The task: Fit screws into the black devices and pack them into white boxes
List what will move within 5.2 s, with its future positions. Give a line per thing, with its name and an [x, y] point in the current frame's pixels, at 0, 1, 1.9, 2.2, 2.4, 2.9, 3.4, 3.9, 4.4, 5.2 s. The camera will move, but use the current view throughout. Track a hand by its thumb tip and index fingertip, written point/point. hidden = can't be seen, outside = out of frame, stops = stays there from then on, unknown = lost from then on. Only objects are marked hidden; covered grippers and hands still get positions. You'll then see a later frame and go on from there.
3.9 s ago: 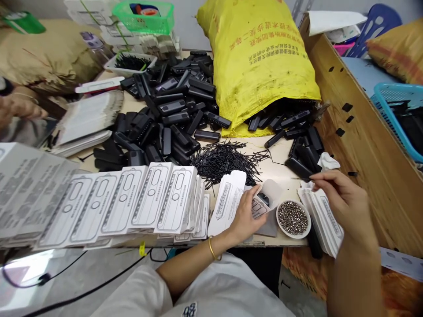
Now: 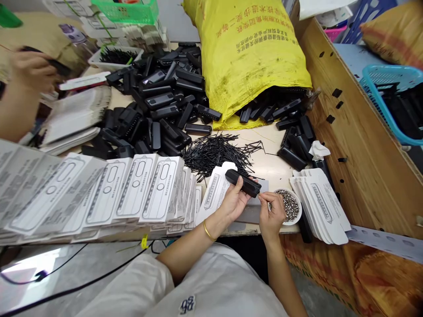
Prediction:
black plastic device: [243, 183] [250, 187] hidden hidden hidden hidden hidden hidden [253, 188] [251, 199]
white printed box: hidden [219, 191] [229, 219] [234, 221] [237, 220] [235, 218] [232, 221] [238, 215] [219, 191] [240, 204]
left hand: [241, 177]/[245, 176] [260, 191]/[252, 183] [238, 217]/[253, 214] [239, 221]/[252, 197] [250, 223]/[248, 191] [248, 208]/[243, 174] [246, 205]/[230, 172] [236, 197]/[231, 171] [231, 193]/[218, 170] [244, 213]/[250, 186]
right hand: [262, 196]/[259, 197] [291, 196]/[291, 195] [251, 187]/[259, 189] [258, 191]/[259, 191] [249, 197]/[260, 207] [247, 187]/[246, 184] [245, 179]/[246, 181] [252, 179]/[252, 181] [242, 194]/[249, 185] [243, 167]/[253, 176]

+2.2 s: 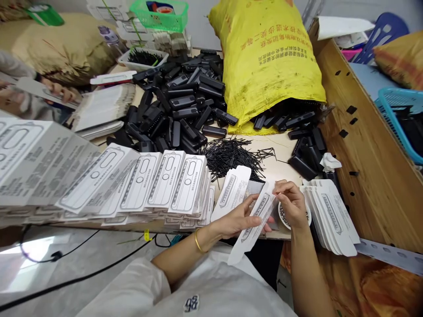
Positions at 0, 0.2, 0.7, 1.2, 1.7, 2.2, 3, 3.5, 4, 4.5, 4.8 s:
black plastic device: hidden hidden hidden hidden hidden [266, 192] [269, 201] [266, 188] [267, 190] hidden hidden
white printed box: [254, 220] [255, 219] [252, 217] [249, 221] [255, 216] [236, 191] [259, 205] [264, 192] [266, 195] stops
left hand: [262, 219]/[268, 199] [268, 223]/[263, 194] [267, 209]/[260, 178] [262, 207]/[245, 175] [253, 198]/[248, 173] [248, 194]/[236, 171] [259, 215]/[266, 190] [269, 203]/[265, 177] [269, 205]/[267, 178] [274, 210]/[266, 179] [275, 208]/[266, 181]
right hand: [277, 194]/[276, 195] [268, 199]/[276, 210] [264, 190]/[261, 187] [263, 182]/[262, 184] [269, 183]/[267, 185] [255, 197]/[261, 188] [266, 170]/[271, 180] [270, 172]/[276, 177] [279, 184]/[282, 170] [272, 195]/[269, 193] [272, 204]/[264, 195]

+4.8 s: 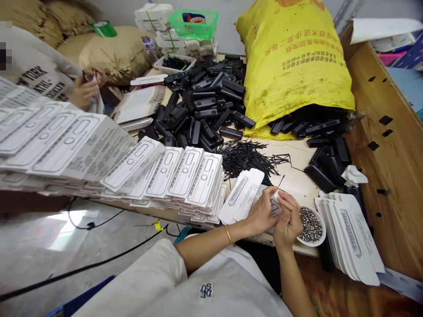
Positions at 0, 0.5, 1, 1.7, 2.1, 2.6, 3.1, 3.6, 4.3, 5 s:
white printed box: [276, 204] [218, 188] [150, 168] stops
black plastic device: [320, 179] [320, 179] [326, 182] [281, 194] [266, 190] [266, 190] [265, 190] [286, 199] [269, 201] hidden
white printed box: hidden hidden hidden hidden hidden hidden hidden [242, 190] [255, 192] [261, 222]
left hand: [286, 217]/[279, 188] [183, 152]/[157, 131] [317, 178]/[327, 177] [279, 200]/[278, 186] [262, 180]/[261, 182] [260, 179]/[263, 182] [262, 179]/[261, 182] [294, 206]/[289, 195] [262, 204]/[257, 175] [273, 205]/[270, 184]
right hand: [284, 211]/[276, 201] [329, 213]/[321, 207] [303, 217]/[298, 217] [302, 216]/[301, 216] [290, 210]/[287, 210] [286, 208]/[282, 209] [283, 208]/[280, 209] [312, 215]/[311, 215] [270, 181]/[274, 184] [275, 190]/[271, 192]

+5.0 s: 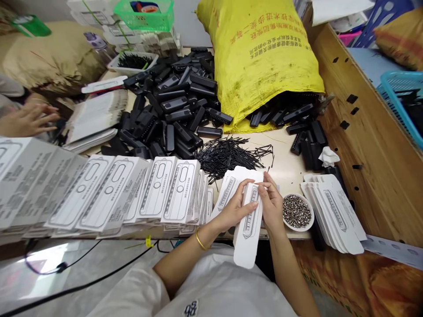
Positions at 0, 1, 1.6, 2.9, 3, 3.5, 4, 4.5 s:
black plastic device: hidden hidden [300, 191] [263, 189] [263, 188] hidden hidden hidden
white printed box: [249, 222] [251, 203] [249, 193] [261, 193] [261, 193] [257, 194] [261, 200] hidden
left hand: [259, 202]/[254, 179] [259, 211]/[252, 181] [255, 206]/[247, 185] [267, 203]/[257, 175] [267, 202]/[258, 176] [266, 201]/[257, 175] [266, 212]/[262, 185] [170, 179]/[142, 141]
right hand: [258, 186]/[256, 188] [266, 181]/[261, 182] [299, 189]/[312, 180] [278, 188]/[276, 183] [276, 191]/[270, 188] [260, 194]/[258, 189] [273, 203]/[270, 189] [300, 202]/[297, 199]

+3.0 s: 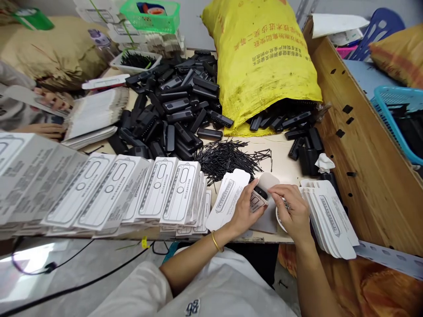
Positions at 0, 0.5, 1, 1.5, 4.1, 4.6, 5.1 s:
left hand: [265, 206]/[257, 180] [264, 205]/[255, 179] [263, 216]/[261, 189] [174, 181]/[148, 143] unknown
right hand: [274, 195]/[268, 192] [259, 198]/[257, 193] [271, 206]/[269, 193] [296, 206]/[293, 203] [300, 120]/[306, 117] [291, 95]/[297, 94] [284, 109]/[280, 109]

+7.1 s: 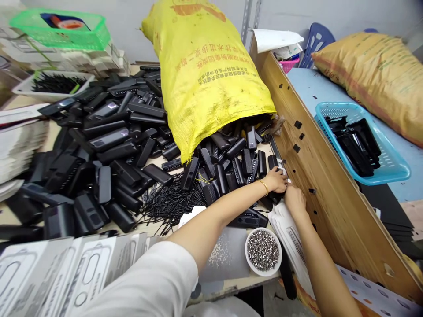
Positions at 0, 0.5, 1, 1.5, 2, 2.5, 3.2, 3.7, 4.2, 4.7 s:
yellow woven sack: [208, 72] [208, 72] [208, 72] [209, 71] [208, 73] [207, 74] [210, 62] [210, 62] [211, 69] [204, 82]
crumpled white tissue: [284, 174] [279, 159] [280, 162] [280, 164] [280, 164] [280, 164] [280, 164] [280, 164] hidden hidden
left hand: [286, 187]/[286, 186] [276, 173]/[278, 166] [270, 177]/[270, 173] [217, 115]/[213, 108] unknown
right hand: [291, 189]/[286, 187] [283, 162]/[281, 163] [275, 159]/[275, 159] [260, 137]/[259, 133] [232, 115]/[239, 114] [243, 138]/[243, 136] [262, 108]/[259, 108] [276, 99]/[270, 98] [288, 115]/[285, 115] [280, 126]/[285, 116]

